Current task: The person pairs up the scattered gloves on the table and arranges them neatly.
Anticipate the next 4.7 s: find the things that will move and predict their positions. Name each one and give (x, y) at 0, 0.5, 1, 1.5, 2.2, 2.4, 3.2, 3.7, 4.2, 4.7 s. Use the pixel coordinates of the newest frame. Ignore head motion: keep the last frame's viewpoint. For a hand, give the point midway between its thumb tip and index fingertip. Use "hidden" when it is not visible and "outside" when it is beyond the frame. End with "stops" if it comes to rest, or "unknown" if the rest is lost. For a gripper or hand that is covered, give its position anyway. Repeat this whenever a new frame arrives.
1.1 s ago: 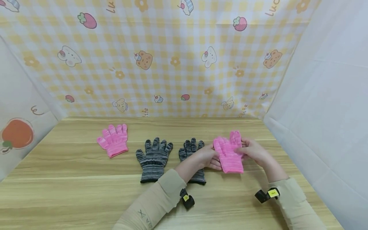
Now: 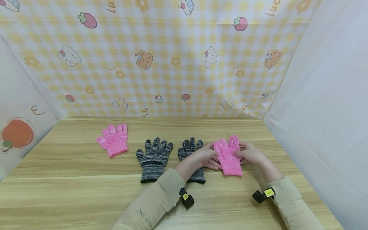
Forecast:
left hand: (217, 149) (217, 150) (218, 154) (221, 155) (223, 163) (224, 166) (223, 168) stops
right hand: (232, 150) (233, 150) (236, 147) (233, 150) (225, 156) (225, 157) stops

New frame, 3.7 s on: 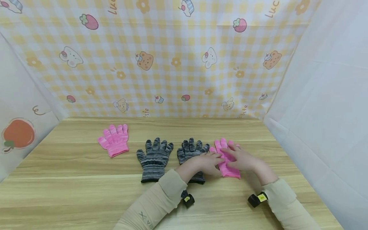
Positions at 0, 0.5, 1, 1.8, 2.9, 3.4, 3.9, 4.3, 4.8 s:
left hand: (223, 168) (222, 169) (222, 170) (220, 170) (218, 158) (208, 154) (193, 144) (177, 132) (150, 118)
right hand: (222, 156) (222, 157) (222, 157) (224, 157) (221, 149) (219, 148) (209, 140) (199, 134) (188, 128)

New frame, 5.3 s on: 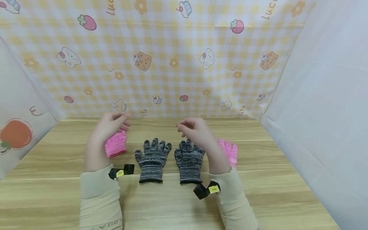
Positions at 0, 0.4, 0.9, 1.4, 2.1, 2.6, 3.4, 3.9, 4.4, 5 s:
pink knit glove: (115, 144) (115, 144) (115, 144) (115, 144) (115, 144) (115, 144) (113, 140) (114, 138) (113, 138) (111, 137)
left hand: (126, 114) (110, 115) (97, 117) (89, 123) (85, 130) (85, 132) (85, 135) (92, 139) (101, 142) (100, 139)
right hand: (175, 126) (163, 126) (151, 126) (138, 128) (128, 129) (125, 125) (124, 129) (124, 131) (121, 133) (120, 137)

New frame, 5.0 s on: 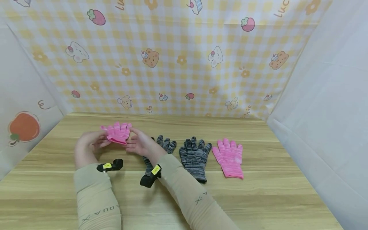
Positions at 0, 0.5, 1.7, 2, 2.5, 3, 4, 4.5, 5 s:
pink knit glove: (118, 134) (119, 132) (125, 130) (127, 128) (133, 125) (142, 123) (159, 123) (168, 128) (176, 132)
left hand: (106, 134) (109, 132) (117, 125) (119, 124) (128, 121) (136, 119) (151, 121) (158, 124) (167, 128)
right hand: (126, 134) (126, 130) (129, 130) (132, 129) (138, 126) (148, 124) (163, 126) (172, 126) (180, 130)

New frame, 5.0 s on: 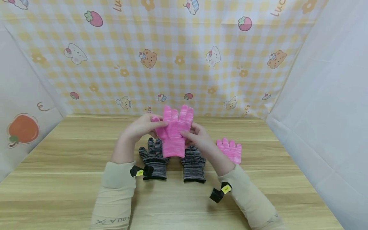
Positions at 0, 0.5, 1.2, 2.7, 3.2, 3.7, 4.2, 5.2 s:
pink knit glove: (174, 132) (184, 136) (195, 138) (215, 147) (223, 151) (229, 154) (230, 155) (230, 157)
left hand: (165, 128) (180, 128) (190, 131) (208, 138) (212, 136) (217, 138) (219, 144) (217, 145)
right hand: (178, 130) (187, 135) (198, 139) (221, 145) (229, 147) (236, 148) stops

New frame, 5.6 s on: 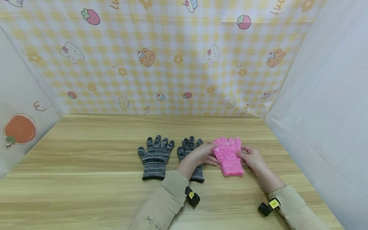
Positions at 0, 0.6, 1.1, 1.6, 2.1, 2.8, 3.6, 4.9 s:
left hand: (216, 147) (216, 150) (218, 152) (216, 153) (215, 153) (214, 159) (218, 161) (218, 156)

